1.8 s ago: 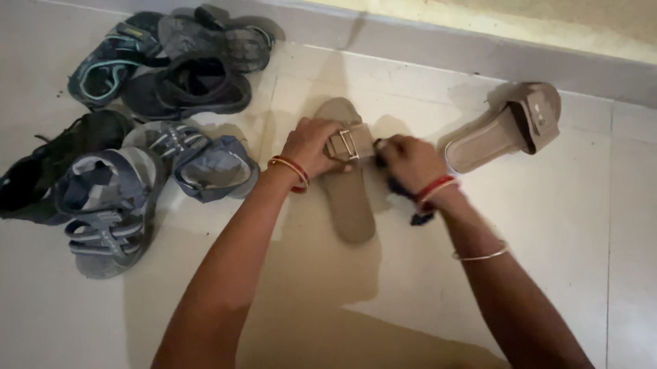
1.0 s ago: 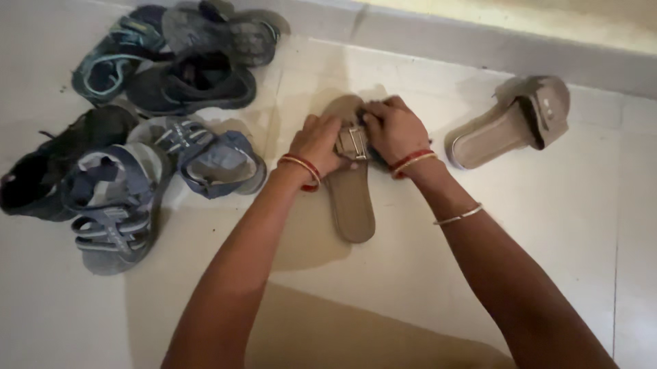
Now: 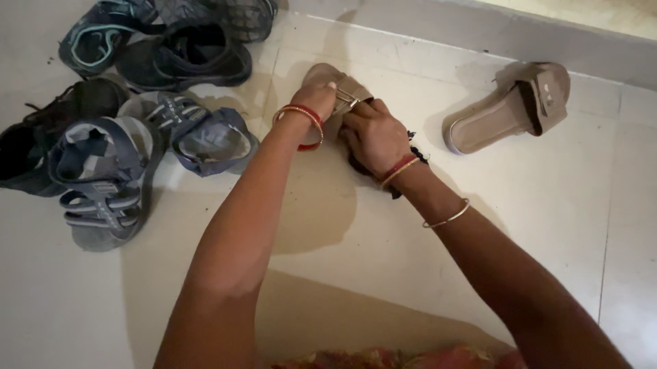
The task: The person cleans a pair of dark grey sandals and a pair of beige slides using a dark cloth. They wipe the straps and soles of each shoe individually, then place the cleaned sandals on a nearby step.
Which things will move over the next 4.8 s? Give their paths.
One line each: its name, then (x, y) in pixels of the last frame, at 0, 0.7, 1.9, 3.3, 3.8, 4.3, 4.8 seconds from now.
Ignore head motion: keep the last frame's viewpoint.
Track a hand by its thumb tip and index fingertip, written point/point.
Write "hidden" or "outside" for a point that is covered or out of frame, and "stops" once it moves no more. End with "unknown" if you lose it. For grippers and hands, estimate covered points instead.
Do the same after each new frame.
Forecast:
beige slide with metal buckle: (345, 105) (345, 122) (348, 123) (360, 100) (356, 98) (360, 104) (357, 96)
dark blue cloth: (361, 160) (361, 163) (373, 143) (477, 148) (376, 102) (401, 161) (375, 126)
left hand: (331, 82)/(329, 94) (331, 83)/(327, 95) (332, 81)/(326, 92) (326, 129)/(325, 105) (355, 134)/(356, 88) (360, 139)/(353, 95) (356, 129)/(353, 93)
right hand: (347, 134)/(345, 127) (365, 164)/(347, 152) (369, 130)/(356, 119) (484, 92)/(471, 95) (369, 111)/(370, 92) (405, 115)/(406, 107) (372, 148)/(366, 118)

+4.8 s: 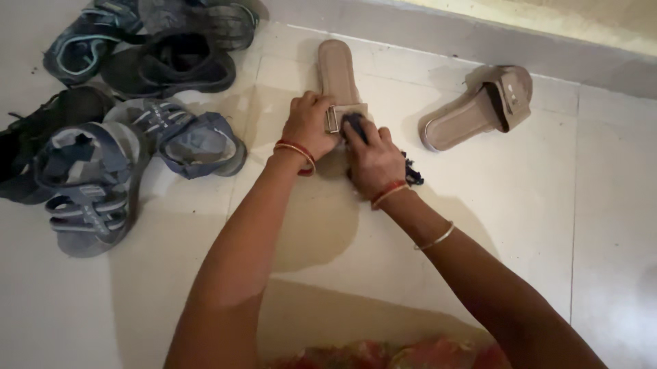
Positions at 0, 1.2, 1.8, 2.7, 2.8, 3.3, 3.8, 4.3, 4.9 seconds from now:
beige slide with metal buckle: (339, 103) (322, 119) (318, 116) (328, 123) (326, 121) (322, 121) (321, 119) (319, 120) (333, 117)
dark blue cloth: (356, 131) (400, 153) (361, 144) (370, 149) (366, 149) (365, 140) (377, 144) (368, 157) (408, 156)
left hand: (338, 134)/(335, 100) (344, 128)/(321, 121) (317, 96)/(313, 107) (332, 122)/(324, 119) (330, 118)/(329, 113) (328, 124)/(324, 127) (326, 117)/(328, 115) (326, 118)/(325, 114) (328, 112)/(324, 109)
right hand: (354, 152)/(347, 123) (401, 113)/(404, 102) (351, 125)/(341, 114) (365, 153)/(358, 136) (358, 156)/(351, 140) (363, 166)/(349, 152) (381, 163)/(363, 140) (352, 141)/(351, 121) (409, 112)/(420, 114)

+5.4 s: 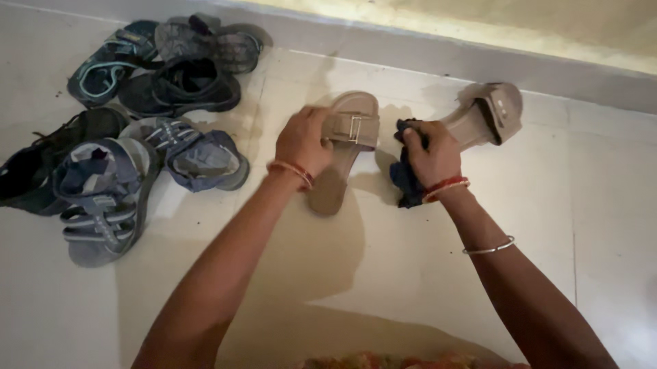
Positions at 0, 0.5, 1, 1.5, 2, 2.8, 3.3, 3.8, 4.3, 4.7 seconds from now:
beige slide with metal buckle: (343, 150) (350, 132) (346, 143) (349, 144) (347, 163) (354, 171) (356, 168) (354, 162) (352, 163) (346, 162)
dark blue cloth: (406, 170) (404, 178) (336, 189) (343, 191) (383, 157) (401, 184) (401, 180) (381, 157) (396, 173) (376, 158)
left hand: (323, 142)/(328, 114) (326, 134)/(334, 115) (328, 134)/(336, 113) (322, 130)/(339, 113) (355, 170)/(342, 124) (387, 149)/(373, 111) (386, 133)/(362, 132) (364, 129)/(358, 134) (361, 134)/(358, 141) (356, 137)/(351, 142)
right hand: (408, 131)/(411, 125) (342, 159)/(338, 148) (340, 204)/(328, 196) (351, 210)/(337, 200) (386, 136)/(387, 123) (410, 152)/(414, 142) (407, 148)/(410, 139) (381, 152)/(375, 126) (400, 151)/(395, 133) (379, 186)/(369, 156)

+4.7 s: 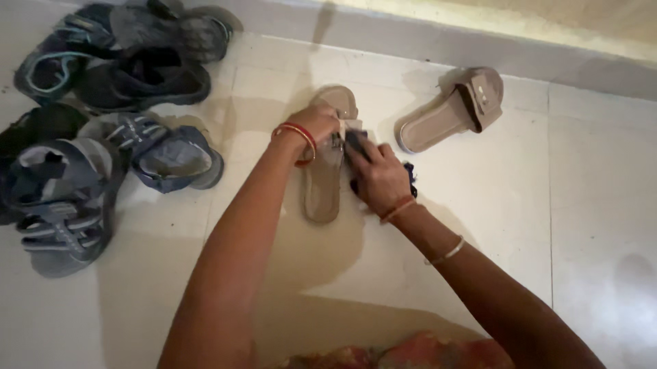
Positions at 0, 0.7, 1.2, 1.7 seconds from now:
dark blue cloth: (357, 150) (326, 120) (362, 161) (362, 161)
left hand: (336, 128)/(332, 134) (316, 143)/(318, 110) (323, 157)/(316, 137) (319, 127)/(313, 133)
right hand: (360, 177)/(349, 148) (332, 147)/(319, 123) (366, 146)/(365, 130) (362, 148)/(356, 128)

